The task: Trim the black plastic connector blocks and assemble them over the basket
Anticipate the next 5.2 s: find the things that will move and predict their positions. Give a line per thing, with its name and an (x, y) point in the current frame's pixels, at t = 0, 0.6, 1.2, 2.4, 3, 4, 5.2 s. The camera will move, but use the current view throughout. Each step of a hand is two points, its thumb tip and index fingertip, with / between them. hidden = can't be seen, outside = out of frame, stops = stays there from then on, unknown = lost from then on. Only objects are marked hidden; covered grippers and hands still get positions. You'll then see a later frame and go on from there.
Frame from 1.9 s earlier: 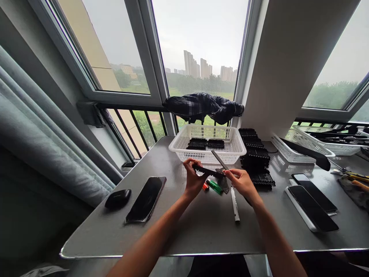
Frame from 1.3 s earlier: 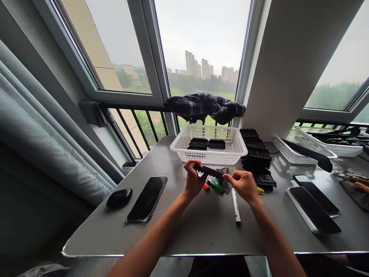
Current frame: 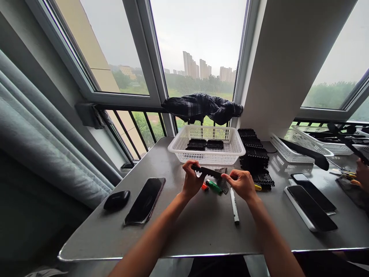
metal file with yellow and black handle: (234, 179) (240, 176) (230, 178) (239, 168) (240, 180) (243, 178) (234, 176)
left hand: (204, 171)/(194, 165) (204, 169)/(191, 164) (210, 175)/(198, 170) (211, 173)/(208, 166) (212, 176)/(211, 172) (211, 175)/(208, 170) (215, 177)/(213, 173)
right hand: (223, 174)/(232, 183) (229, 171)/(235, 179) (220, 178)/(222, 178) (236, 165)/(236, 175) (225, 175)/(235, 183) (227, 173)/(235, 181) (224, 175)/(225, 174)

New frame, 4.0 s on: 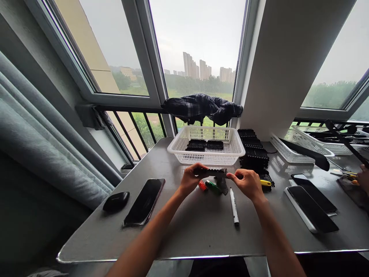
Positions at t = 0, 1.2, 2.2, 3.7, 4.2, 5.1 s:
black plastic connector block: (210, 172) (212, 176) (208, 171) (200, 171) (202, 151) (217, 138)
metal file with yellow and black handle: (242, 178) (233, 177) (227, 181) (244, 197) stops
small grey cloth: (222, 185) (222, 185) (222, 185) (219, 176) (230, 144) (229, 116)
left hand: (211, 176)/(208, 171) (214, 178)/(213, 174) (197, 164)/(207, 163) (192, 163)/(206, 169) (195, 142)/(206, 149) (206, 122)/(224, 127)
right hand: (227, 174)/(235, 182) (224, 176)/(224, 175) (216, 183)/(219, 177) (217, 179)/(219, 174) (227, 146)/(224, 144) (231, 131)/(228, 119)

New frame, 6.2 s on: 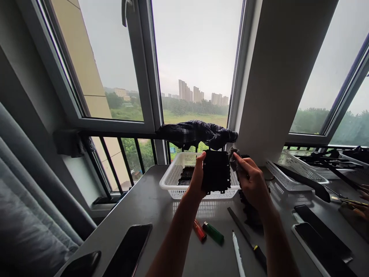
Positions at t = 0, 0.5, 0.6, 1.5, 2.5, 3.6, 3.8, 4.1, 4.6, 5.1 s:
black plastic connector block: (217, 171) (204, 166) (207, 167) (208, 168) (211, 165) (216, 174) (215, 171) (209, 169) (214, 168) (215, 168)
small grey cloth: (234, 157) (232, 180) (236, 163) (214, 180) (215, 188) (223, 163) (218, 170) (212, 177) (213, 178) (215, 179)
left hand: (207, 153)/(221, 156) (191, 149)/(207, 150) (195, 149)/(210, 151) (198, 149)/(212, 152) (200, 152)/(208, 148) (211, 154)/(227, 154) (207, 153)/(223, 151) (195, 152)/(212, 148) (203, 153)/(216, 148) (199, 151)/(214, 145)
right hand: (240, 170)/(234, 152) (240, 182)/(224, 175) (245, 173)/(233, 160) (220, 186)/(210, 173) (217, 191)/(214, 199) (229, 182)/(218, 163) (227, 187)/(215, 168) (220, 189)/(208, 175) unknown

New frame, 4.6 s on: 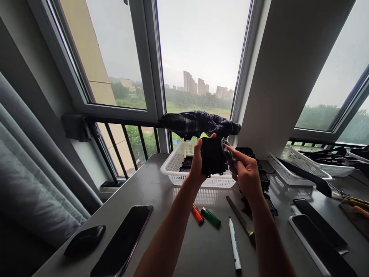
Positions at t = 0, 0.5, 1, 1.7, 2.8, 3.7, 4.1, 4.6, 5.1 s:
black plastic connector block: (213, 155) (214, 155) (215, 157) (208, 155) (210, 156) (209, 159) (206, 155) (217, 165) (207, 158)
small grey cloth: (211, 164) (213, 165) (227, 155) (218, 153) (218, 161) (226, 151) (238, 157) (232, 151) (219, 173)
left hand: (202, 139)/(216, 135) (198, 137)/(213, 132) (202, 140)/(220, 138) (194, 139)/(208, 133) (204, 139)/(214, 143) (214, 147)/(210, 144) (208, 142)/(205, 144) (220, 147)/(218, 150) (206, 141)/(205, 144)

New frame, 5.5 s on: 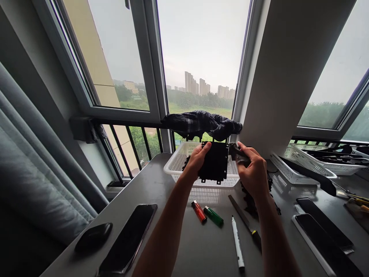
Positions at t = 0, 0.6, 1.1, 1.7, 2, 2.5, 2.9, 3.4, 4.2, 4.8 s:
black plastic connector block: (214, 162) (218, 161) (223, 166) (213, 161) (221, 171) (216, 160) (217, 145) (223, 152) (213, 146) (217, 154)
small grey cloth: (236, 152) (223, 163) (235, 150) (214, 187) (235, 155) (217, 182) (231, 158) (242, 149) (231, 158) (233, 157)
left hand: (212, 142)/(213, 148) (213, 142)/(215, 147) (218, 144)/(223, 152) (200, 137)/(216, 148) (213, 141)/(229, 153) (210, 142)/(212, 146) (214, 148)/(210, 146) (221, 160)/(220, 149) (217, 153)/(214, 145) (221, 160)/(220, 153)
right hand: (240, 160)/(234, 143) (227, 167)/(215, 158) (239, 157)/(234, 145) (218, 186)/(205, 183) (236, 158)/(231, 148) (226, 182)/(210, 176) (233, 159)/(233, 153) (243, 154)/(243, 143) (231, 153)/(230, 151) (233, 156)/(231, 153)

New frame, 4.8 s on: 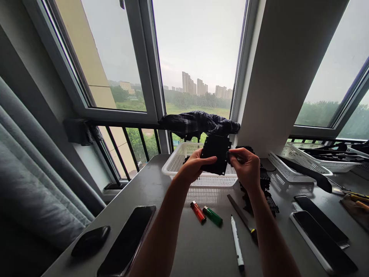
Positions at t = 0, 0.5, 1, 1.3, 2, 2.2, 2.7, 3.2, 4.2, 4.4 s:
black plastic connector block: (216, 154) (214, 148) (223, 161) (208, 150) (206, 177) (213, 178) (210, 183) (206, 185) (213, 188) (213, 188)
small grey cloth: (231, 157) (231, 161) (247, 153) (223, 180) (212, 236) stops
white marker pen: (236, 242) (236, 242) (236, 242) (236, 242) (236, 242) (236, 242) (236, 242) (235, 232) (227, 196) (224, 199)
left hand: (219, 160)/(218, 153) (219, 153)/(216, 149) (224, 169)/(224, 160) (203, 151)/(201, 156) (198, 166)/(198, 167) (195, 174)/(197, 163) (205, 197)/(205, 191) (203, 196)/(202, 191) (207, 201)/(207, 196) (208, 202)/(207, 195)
right hand: (231, 156)/(229, 153) (231, 157)/(230, 155) (247, 148)/(247, 146) (220, 172)/(218, 179) (214, 174)/(213, 170) (220, 176)/(220, 175) (234, 226)/(236, 212) (237, 232)/(232, 223) (220, 194)/(221, 203) (217, 196)/(219, 203)

